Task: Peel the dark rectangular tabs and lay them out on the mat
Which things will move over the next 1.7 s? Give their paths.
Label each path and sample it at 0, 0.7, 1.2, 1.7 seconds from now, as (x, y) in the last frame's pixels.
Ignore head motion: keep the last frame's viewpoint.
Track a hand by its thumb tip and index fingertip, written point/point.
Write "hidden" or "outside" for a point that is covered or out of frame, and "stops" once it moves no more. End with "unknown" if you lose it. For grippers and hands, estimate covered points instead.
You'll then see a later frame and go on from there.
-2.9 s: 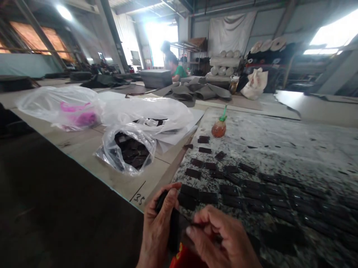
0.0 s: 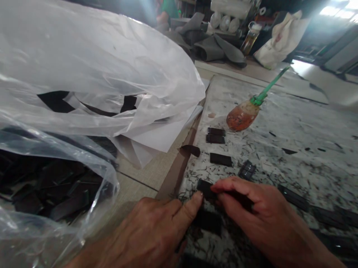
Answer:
right hand: (222, 193)/(207, 198) (228, 190)/(215, 190) (244, 210)/(223, 203) (257, 213)/(222, 206)

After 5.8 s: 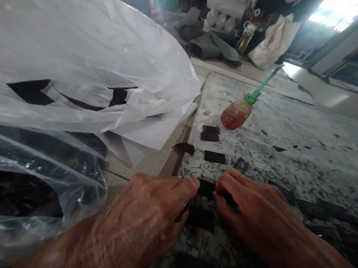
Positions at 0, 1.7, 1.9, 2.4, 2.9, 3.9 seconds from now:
bunch of dark tabs: (181, 214) hidden hidden hidden hidden (151, 188)
dark rectangular tab: (206, 188) (203, 187) (202, 186) (202, 187) (198, 184) (203, 186)
left hand: (180, 205)/(194, 203) (173, 211)/(198, 195) (174, 209)/(192, 201) (167, 207)/(198, 190) (177, 216)/(193, 204) (178, 165)/(185, 160)
right hand: (222, 191)/(222, 201) (241, 202)/(214, 188) (233, 207)/(211, 188) (235, 206)/(211, 188) (219, 209)/(197, 192) (207, 189)/(206, 186)

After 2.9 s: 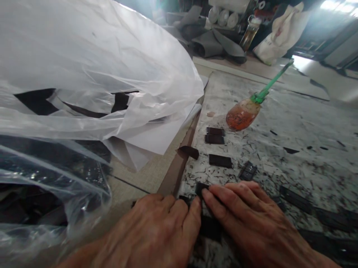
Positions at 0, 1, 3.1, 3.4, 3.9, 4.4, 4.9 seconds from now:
bunch of dark tabs: hidden (154, 197) (158, 205) (160, 206) (171, 215) (172, 213) (179, 206)
dark rectangular tab: (203, 191) (208, 192) (205, 194) (204, 201) (201, 203) (199, 200) (227, 233)
left hand: (181, 224)/(199, 210) (181, 172)/(189, 165) (184, 180)/(193, 173) (188, 182)/(199, 181) (186, 189)/(205, 197) (185, 190)/(204, 197) (184, 195)/(203, 194)
right hand: (227, 219)/(202, 198) (213, 195)/(212, 192) (213, 197)/(213, 193) (210, 204)/(215, 203) (207, 200)/(216, 207) (206, 200)/(204, 204) (221, 225)/(236, 232)

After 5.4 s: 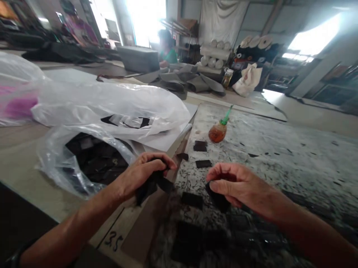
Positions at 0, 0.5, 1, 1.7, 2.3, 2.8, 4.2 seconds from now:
bunch of dark tabs: (152, 184) outside outside outside outside outside outside
dark rectangular tab: (217, 197) outside outside outside outside outside outside
left hand: (167, 165)/(175, 169) outside outside outside outside outside outside
right hand: (208, 187)/(208, 184) outside outside outside outside outside outside

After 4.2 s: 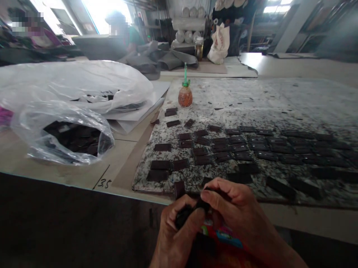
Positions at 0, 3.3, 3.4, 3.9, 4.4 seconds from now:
bunch of dark tabs: (186, 217) hidden hidden hidden (159, 116)
left hand: (206, 209)/(203, 229) (162, 132)/(170, 127) (162, 131)/(170, 127) (160, 128)/(168, 128) (165, 117)/(168, 93)
right hand: (199, 193)/(202, 208) (199, 138)/(186, 134) (195, 130)/(181, 126) (180, 124)/(172, 127) (161, 110)/(162, 115)

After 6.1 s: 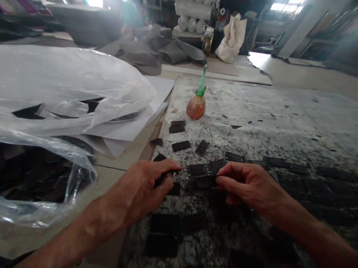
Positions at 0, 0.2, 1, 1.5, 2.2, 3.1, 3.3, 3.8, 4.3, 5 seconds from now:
dark rectangular tab: (206, 182) (202, 183) (200, 184) (199, 184) (198, 183) (195, 181) (195, 181) (214, 166) (224, 167) (220, 167)
left hand: (172, 179)/(185, 175) (174, 216)/(200, 195) (173, 212)/(197, 189) (169, 212)/(194, 190) (170, 209)/(196, 189) (171, 203)/(186, 203) (171, 204)/(189, 200) (165, 208)/(193, 192) (165, 209)/(193, 190) (179, 208)/(210, 188)
right hand: (215, 181)/(217, 182) (212, 182)/(214, 182) (207, 183)/(210, 186) (210, 181)/(210, 189) (223, 196)/(207, 188) (206, 184)/(199, 188) (206, 181)/(201, 187) (223, 172)/(219, 174) (229, 169)/(227, 173) (225, 168)/(223, 172)

